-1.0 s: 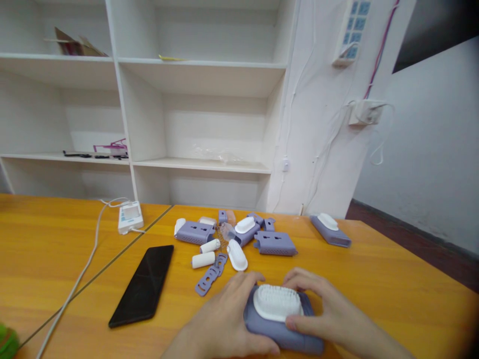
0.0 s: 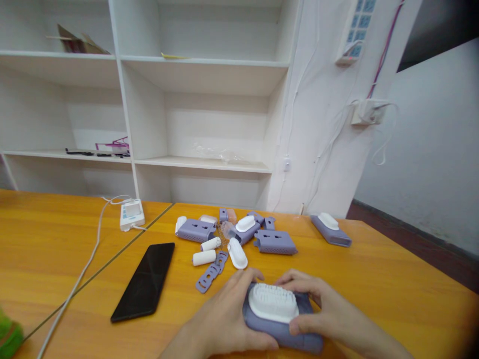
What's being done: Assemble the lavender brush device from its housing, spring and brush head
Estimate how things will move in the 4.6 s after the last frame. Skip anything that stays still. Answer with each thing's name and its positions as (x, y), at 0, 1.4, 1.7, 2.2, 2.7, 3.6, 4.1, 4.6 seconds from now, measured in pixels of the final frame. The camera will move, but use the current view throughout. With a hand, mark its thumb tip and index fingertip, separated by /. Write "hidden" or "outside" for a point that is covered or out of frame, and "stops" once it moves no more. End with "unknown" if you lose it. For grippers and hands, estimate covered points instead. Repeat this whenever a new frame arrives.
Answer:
lavender brush with white bristle head: (281, 316) hidden (310, 240) (311, 228) (315, 230) stops
lavender housing with keyhole slot: (275, 241) (275, 241) (275, 241) (275, 241) (272, 241) (301, 263) (305, 265) (305, 265)
white cylindrical roller: (204, 257) (204, 257) (204, 257) (204, 257) (204, 257) (204, 257) (204, 257) (216, 269)
flat lavender slotted plate: (207, 278) (207, 278) (207, 278) (207, 278) hidden hidden (267, 316) (266, 314)
left hand: outside/(264, 286) (272, 327)/(275, 286) (270, 323)/(275, 286) (271, 321)/(272, 283) (232, 266)/(236, 251) (220, 268)/(221, 253) (255, 292)/(259, 289) (214, 275)/(215, 265)

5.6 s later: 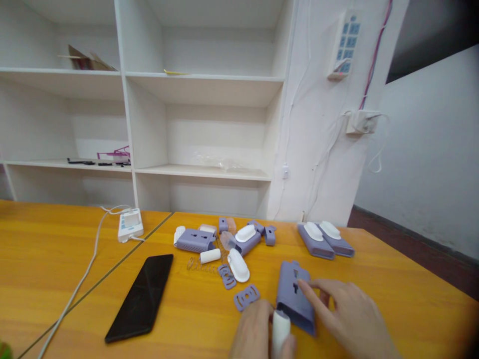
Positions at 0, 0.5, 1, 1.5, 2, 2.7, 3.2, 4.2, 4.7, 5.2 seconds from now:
lavender housing with keyhole slot: (296, 296) (289, 307) (289, 313) (290, 316) (290, 317) (295, 326) (295, 326) (295, 323) (344, 267) (345, 265)
white cylindrical roller: (245, 297) (269, 308) (269, 309) (269, 309) (268, 311) (273, 327) (271, 329) (270, 320) (328, 254) (331, 253)
right hand: (301, 288)/(305, 284) (290, 342)/(277, 288) (284, 352)/(279, 289) (284, 353)/(278, 290) (284, 349)/(279, 293) (292, 337)/(292, 298) (293, 334)/(291, 297) (299, 317)/(292, 290) (339, 269)/(351, 255) (340, 269)/(352, 257)

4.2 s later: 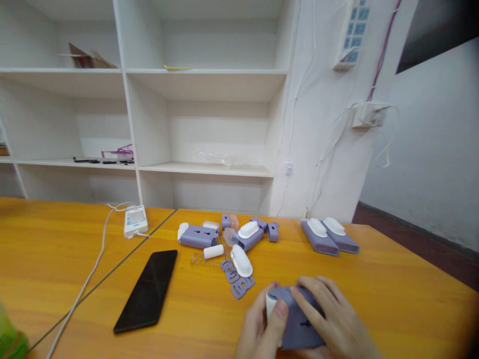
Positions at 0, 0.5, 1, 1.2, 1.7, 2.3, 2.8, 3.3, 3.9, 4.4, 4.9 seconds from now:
lavender housing with keyhole slot: (299, 317) (349, 263) (350, 261) (350, 261) (345, 260) (335, 267) (319, 288) (310, 311) (305, 320) (307, 323) (304, 328)
white cylindrical roller: (272, 315) (330, 250) (333, 249) (333, 249) (329, 248) (317, 254) (295, 277) (282, 302) (276, 315) (278, 315) (275, 321)
translucent pink cap: (231, 237) (231, 237) (231, 237) (231, 237) (231, 235) (232, 234) (270, 269) (270, 301) (273, 314) (277, 318) (274, 322)
left hand: (279, 302)/(284, 293) (240, 260)/(244, 286) (234, 254)/(236, 277) (233, 253)/(236, 275) (234, 237)/(229, 233) (234, 233)/(231, 223) (272, 288)/(266, 243) (280, 335)/(261, 281) (286, 354)/(267, 293) (289, 358)/(267, 296) outside/(271, 301)
right hand: (302, 312)/(295, 285) (344, 265)/(356, 251) (345, 265)/(358, 253) (345, 265)/(359, 253) (340, 266)/(353, 252) (326, 272)/(338, 254) (310, 303)/(311, 268) (298, 345)/(293, 284) (295, 358)/(289, 293) (291, 354)/(290, 305) (293, 356)/(290, 295)

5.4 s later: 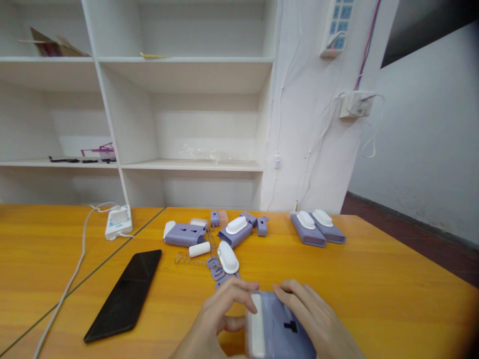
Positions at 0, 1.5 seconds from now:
lavender housing with keyhole slot: (287, 326) (287, 313)
white cylindrical roller: (257, 325) (275, 277)
translucent pink cap: (254, 325) (275, 275)
metal coil spring: (196, 263) (243, 273)
left hand: outside/(255, 319) (240, 288)/(239, 277)
right hand: (277, 351)/(276, 293) (280, 312)/(264, 292)

